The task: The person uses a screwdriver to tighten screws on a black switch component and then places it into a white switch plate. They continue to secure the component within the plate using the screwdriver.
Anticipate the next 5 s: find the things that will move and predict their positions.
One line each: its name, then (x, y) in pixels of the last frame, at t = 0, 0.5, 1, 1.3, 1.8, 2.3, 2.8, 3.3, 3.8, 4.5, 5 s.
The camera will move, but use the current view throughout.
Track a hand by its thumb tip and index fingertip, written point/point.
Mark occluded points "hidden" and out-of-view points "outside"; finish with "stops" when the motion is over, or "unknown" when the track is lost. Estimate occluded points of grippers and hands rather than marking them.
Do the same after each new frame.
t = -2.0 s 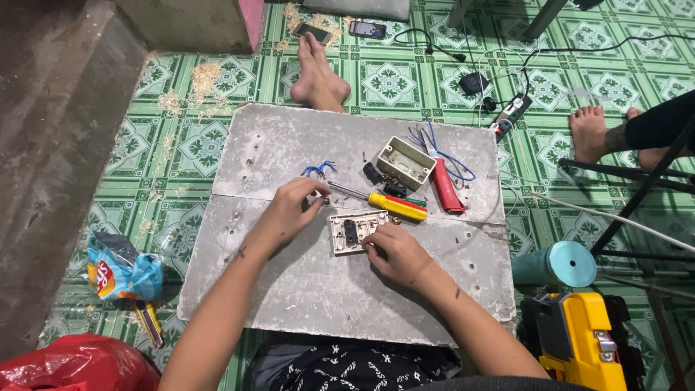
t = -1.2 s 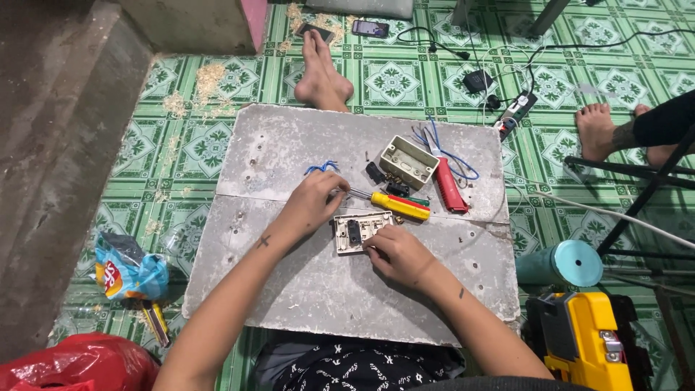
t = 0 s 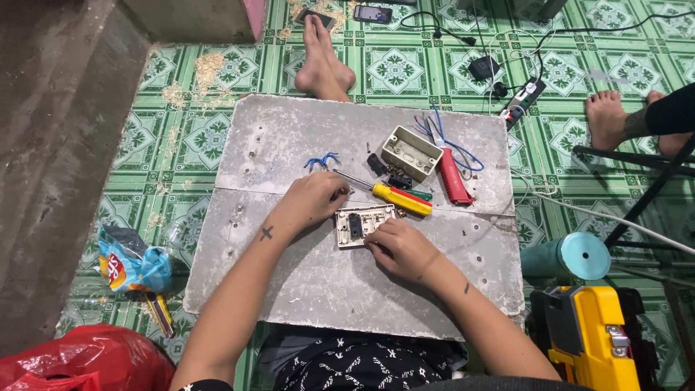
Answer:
left hand: (343, 199)/(346, 193) (347, 190)/(350, 184) (347, 186)/(348, 183) (360, 192)/(359, 192) (380, 213)/(379, 215) (382, 212)/(377, 217) (381, 215)/(378, 217) (380, 220)/(382, 220) (381, 219)/(382, 217) (381, 215)/(379, 214) (375, 213)/(376, 210)
right hand: (371, 247)/(366, 242) (369, 247)/(366, 242) (369, 249)/(365, 242) (373, 241)/(368, 234) (383, 221)/(381, 215) (382, 220)/(378, 215) (382, 221)/(383, 218) stops

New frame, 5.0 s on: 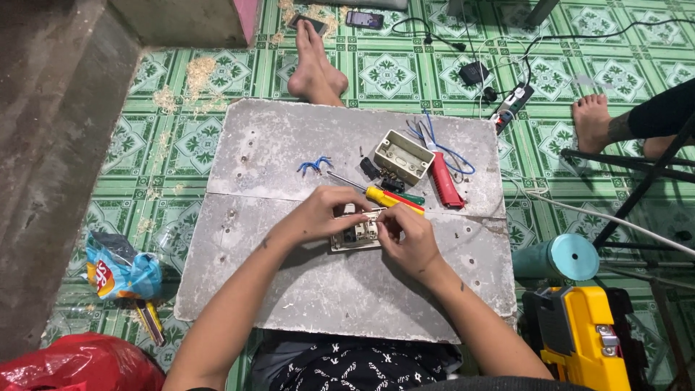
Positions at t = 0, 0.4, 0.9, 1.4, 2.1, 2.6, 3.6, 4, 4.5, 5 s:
left hand: (369, 218)/(371, 214) (352, 241)/(358, 214) (347, 245)/(357, 216) stops
right hand: (377, 224)/(379, 223) (369, 240)/(369, 234) (361, 244)/(362, 237) (360, 247)/(360, 239) (359, 244)/(360, 239) (359, 244)/(360, 240) (365, 250)/(361, 243) stops

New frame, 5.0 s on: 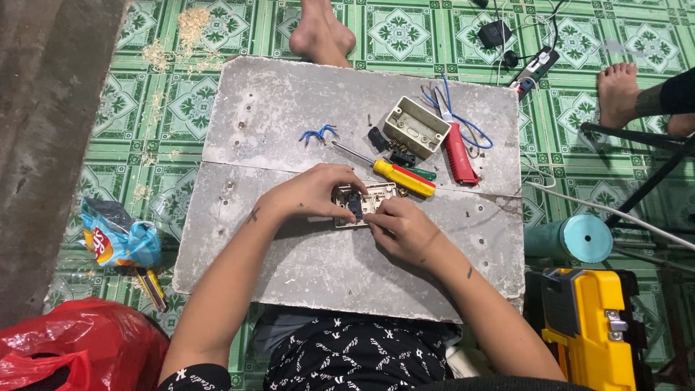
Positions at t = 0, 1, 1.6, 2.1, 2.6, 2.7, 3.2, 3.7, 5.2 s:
right hand: (372, 227)/(366, 220) (365, 229)/(363, 218) (375, 227)/(366, 219) (372, 233)/(363, 221) (365, 229)/(363, 217) (364, 228)/(362, 218) (398, 206)/(393, 199) (455, 176)/(447, 169) (365, 225)/(363, 222)

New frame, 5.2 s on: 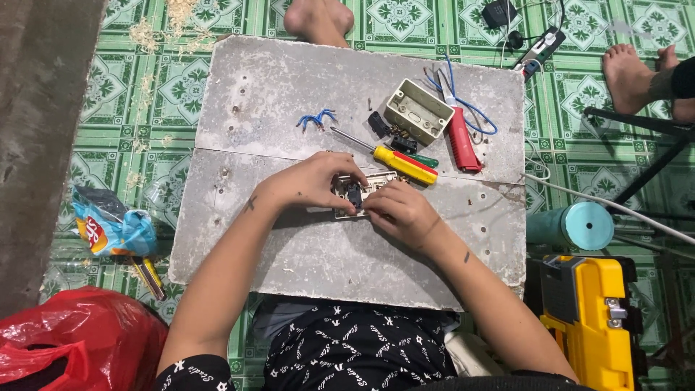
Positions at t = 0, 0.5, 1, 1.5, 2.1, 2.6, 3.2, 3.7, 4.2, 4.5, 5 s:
right hand: (366, 212)/(364, 209) (365, 212)/(364, 209) (363, 212)/(362, 207) (365, 208)/(364, 206) (364, 211)/(364, 209) (363, 210)/(364, 209) (362, 213)/(362, 209) (364, 213)/(363, 208) (367, 210)/(362, 206) (368, 209)/(364, 206) (406, 175)/(408, 155)

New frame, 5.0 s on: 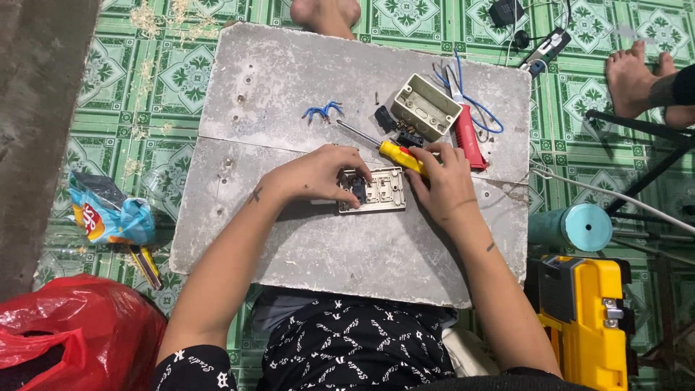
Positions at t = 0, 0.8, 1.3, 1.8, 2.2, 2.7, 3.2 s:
right hand: (411, 171)/(413, 151) (408, 174)/(411, 150) (370, 196)/(374, 191) (372, 192)/(377, 190) (373, 198)/(375, 194) (372, 192)/(372, 189) (373, 188)/(377, 187)

